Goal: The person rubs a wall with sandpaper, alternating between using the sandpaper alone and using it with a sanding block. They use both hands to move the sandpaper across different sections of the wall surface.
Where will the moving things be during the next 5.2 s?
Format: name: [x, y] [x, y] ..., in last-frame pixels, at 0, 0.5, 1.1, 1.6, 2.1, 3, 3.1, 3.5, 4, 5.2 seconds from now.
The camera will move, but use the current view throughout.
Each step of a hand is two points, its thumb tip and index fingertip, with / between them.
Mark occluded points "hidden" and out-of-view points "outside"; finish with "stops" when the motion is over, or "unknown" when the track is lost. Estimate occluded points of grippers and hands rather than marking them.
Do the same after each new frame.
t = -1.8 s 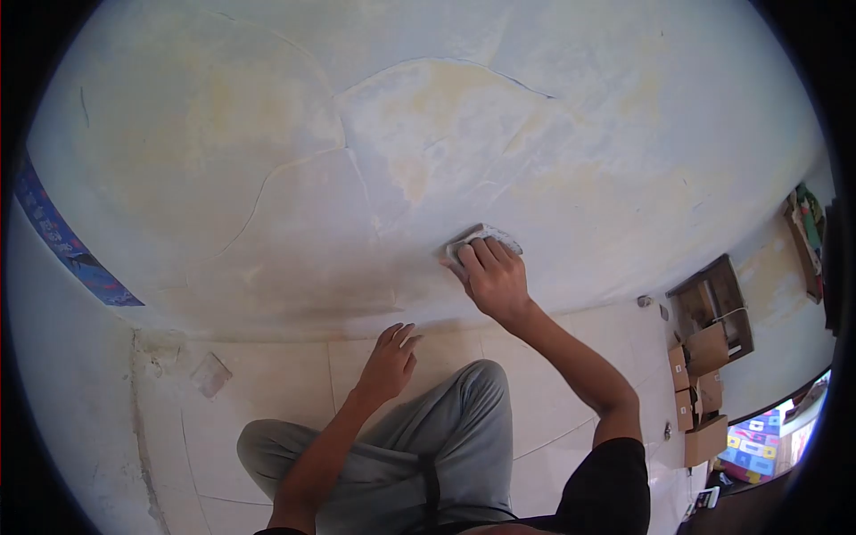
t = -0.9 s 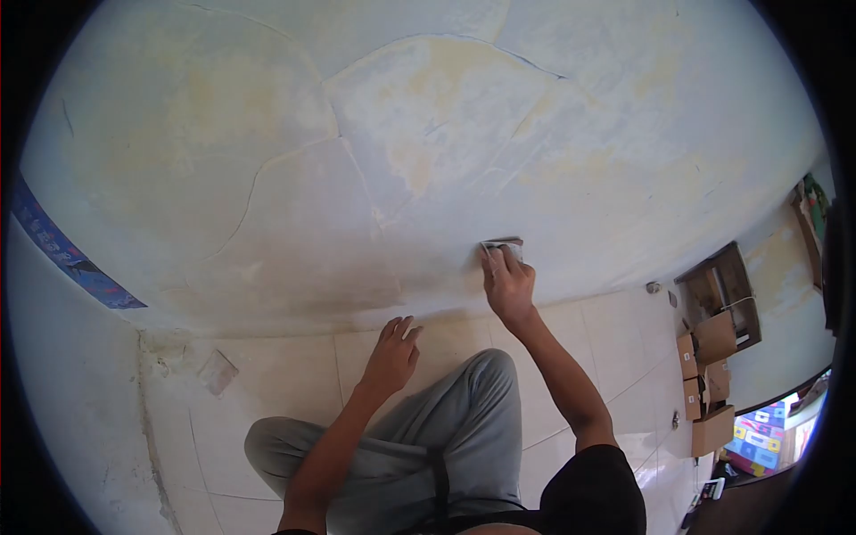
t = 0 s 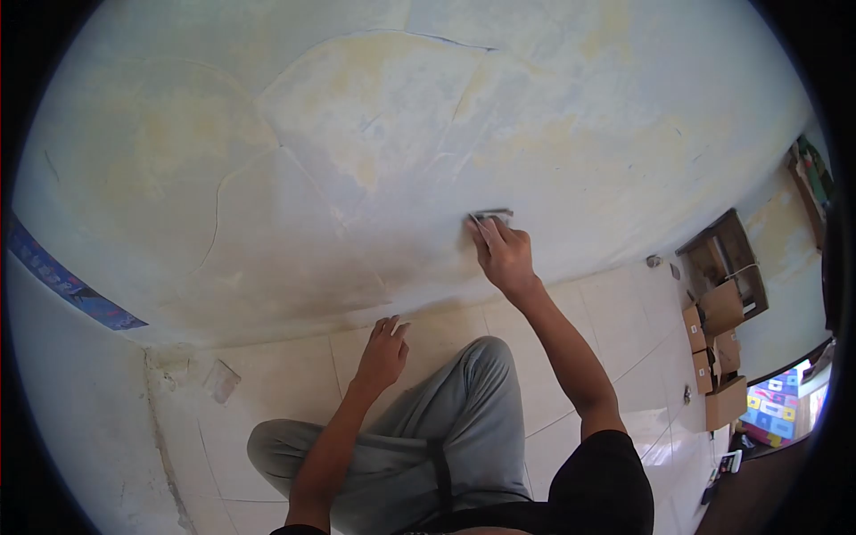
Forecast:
folded sandpaper sheet: [491, 221] [495, 227] [469, 190] [489, 188] [501, 175] [501, 170] [447, 222] [454, 229] [460, 216] [480, 196]
right hand: [461, 218]/[471, 220] [474, 224]/[478, 221] [451, 204]/[456, 205] [469, 200]/[473, 191] [477, 186]/[486, 181] [471, 193]/[475, 180] [447, 225]/[444, 214] [450, 234]/[438, 222] [451, 225]/[445, 219] [463, 220]/[461, 208]

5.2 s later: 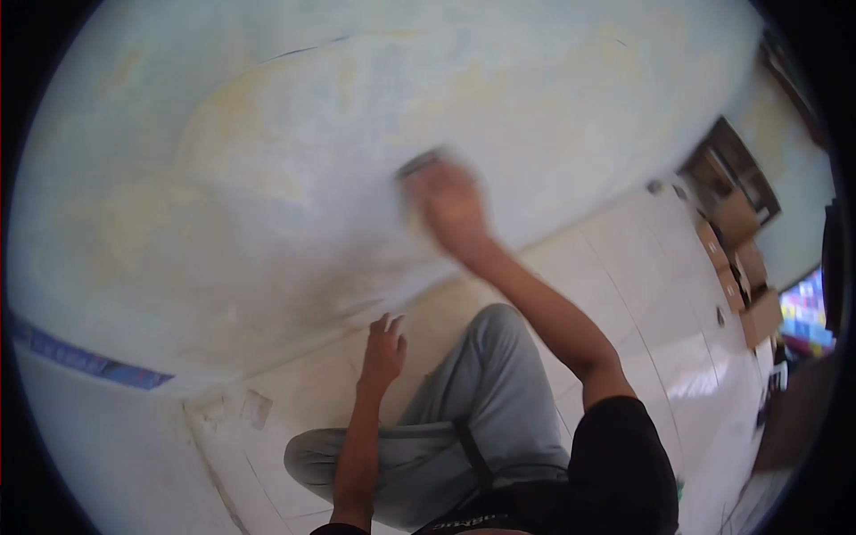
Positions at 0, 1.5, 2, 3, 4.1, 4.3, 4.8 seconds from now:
folded sandpaper sheet: [423, 170] [373, 286] [403, 349] [400, 360] [260, 290] [228, 268] [267, 290]
white cigarette: [392, 324] [380, 327] hidden hidden [385, 342] stops
left hand: [399, 333]/[396, 311] [391, 335]/[388, 314] [417, 353]/[389, 327] [406, 377]/[387, 349] [279, 291]/[246, 275] [267, 280]/[230, 261] [284, 299]/[254, 271]
right hand: [414, 198]/[408, 187] [380, 294]/[370, 286] [392, 328]/[390, 332] [398, 343]/[394, 348] [382, 347]/[378, 344] stops

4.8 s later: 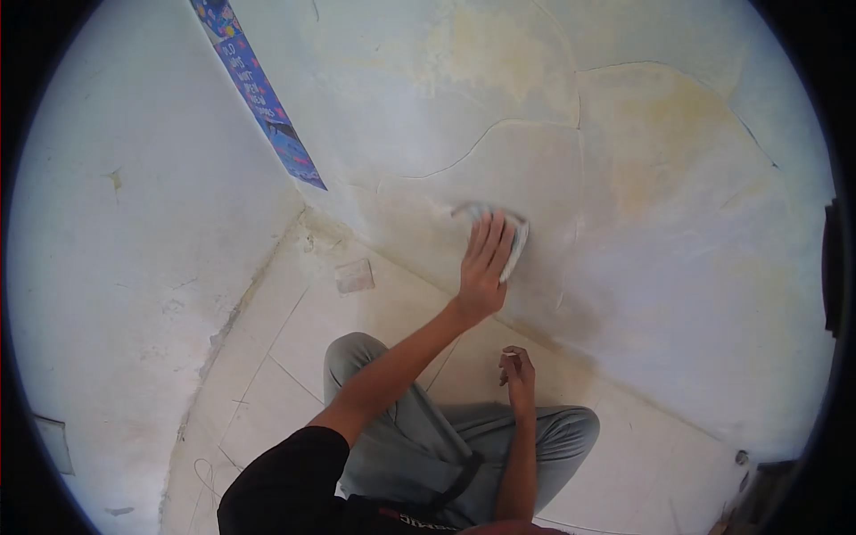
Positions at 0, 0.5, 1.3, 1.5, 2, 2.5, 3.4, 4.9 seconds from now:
folded sandpaper sheet: [496, 233] [499, 225] [521, 190] [512, 249] [504, 189] [506, 205] [509, 230] [518, 189]
left hand: [498, 252]/[506, 209] [503, 247]/[508, 209] [517, 244]/[531, 195] [507, 265]/[525, 226] [506, 238]/[517, 184] unknown

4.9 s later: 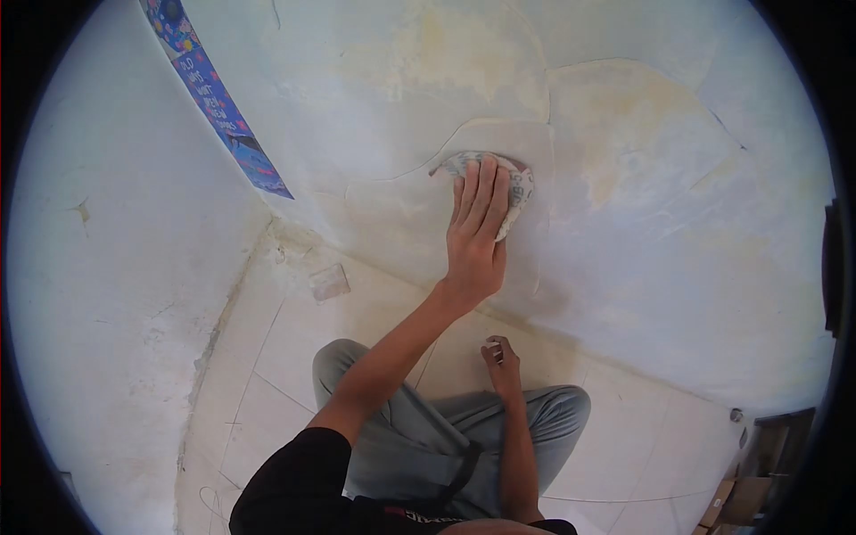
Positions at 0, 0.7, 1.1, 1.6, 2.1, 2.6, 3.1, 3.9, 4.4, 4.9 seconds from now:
folded sandpaper sheet: [488, 183] [488, 198] [490, 200] [488, 228] [488, 208] [483, 230] [484, 220] [483, 240] [486, 226] [485, 232]
left hand: [494, 234]/[501, 181] [494, 242]/[498, 192] [495, 243]/[502, 190] [494, 253]/[500, 205] [496, 247]/[499, 196] [490, 258]/[495, 215] [491, 251]/[495, 207] [488, 260]/[493, 220] [489, 254]/[496, 210] [490, 261]/[492, 218]

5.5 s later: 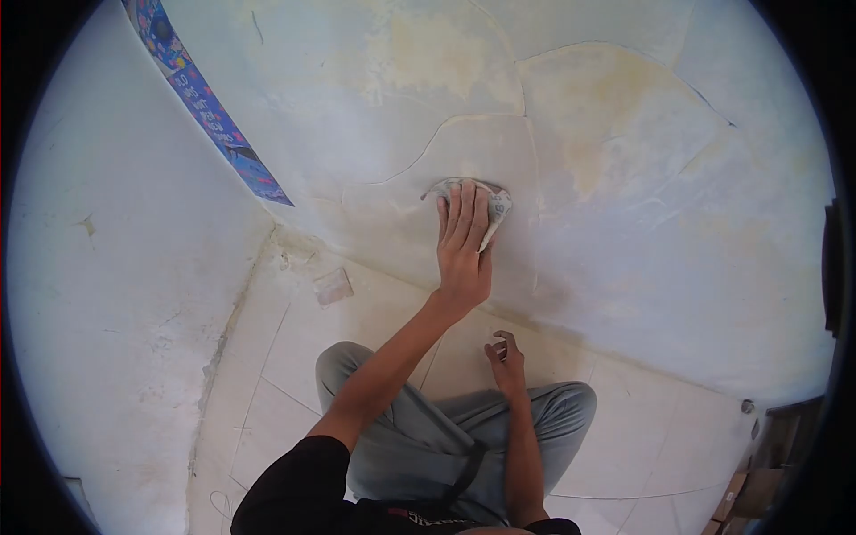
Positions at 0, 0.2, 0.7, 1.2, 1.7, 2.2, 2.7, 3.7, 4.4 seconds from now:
folded sandpaper sheet: [472, 205] [475, 242] [475, 189] [475, 227] [457, 181] [467, 229] [464, 218] [461, 233] [465, 237]
left hand: [484, 243]/[483, 200] [481, 261]/[484, 220] [488, 229]/[483, 180] [486, 249]/[483, 202] [478, 226]/[469, 178] [478, 250]/[473, 207] stops

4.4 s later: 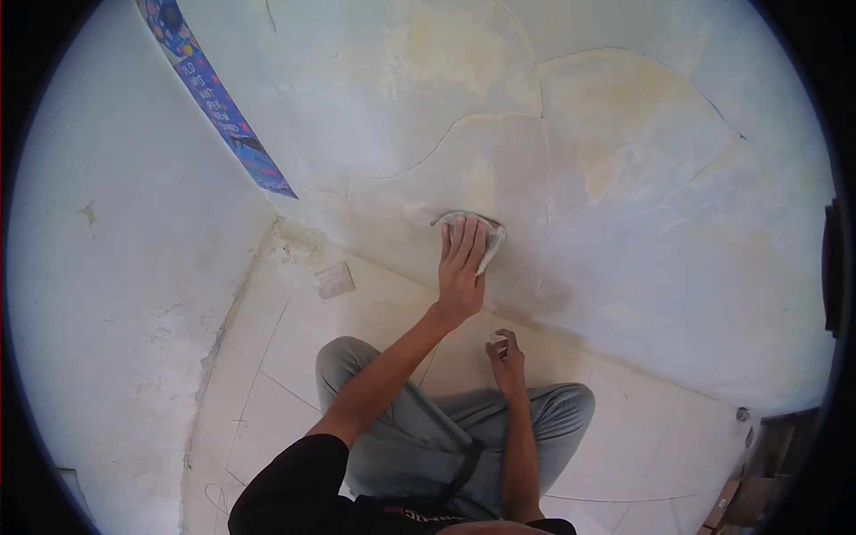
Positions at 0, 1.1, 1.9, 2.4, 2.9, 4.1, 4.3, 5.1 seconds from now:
folded sandpaper sheet: [472, 235] [476, 208] [480, 209] [471, 190] [474, 197] [469, 194] [467, 187] [468, 199]
left hand: [484, 242]/[477, 201] [489, 236]/[482, 190] [491, 235]/[485, 190] [488, 221]/[478, 174] [489, 225]/[479, 178] [486, 223]/[474, 175] [484, 221]/[470, 172] [485, 226]/[470, 181]

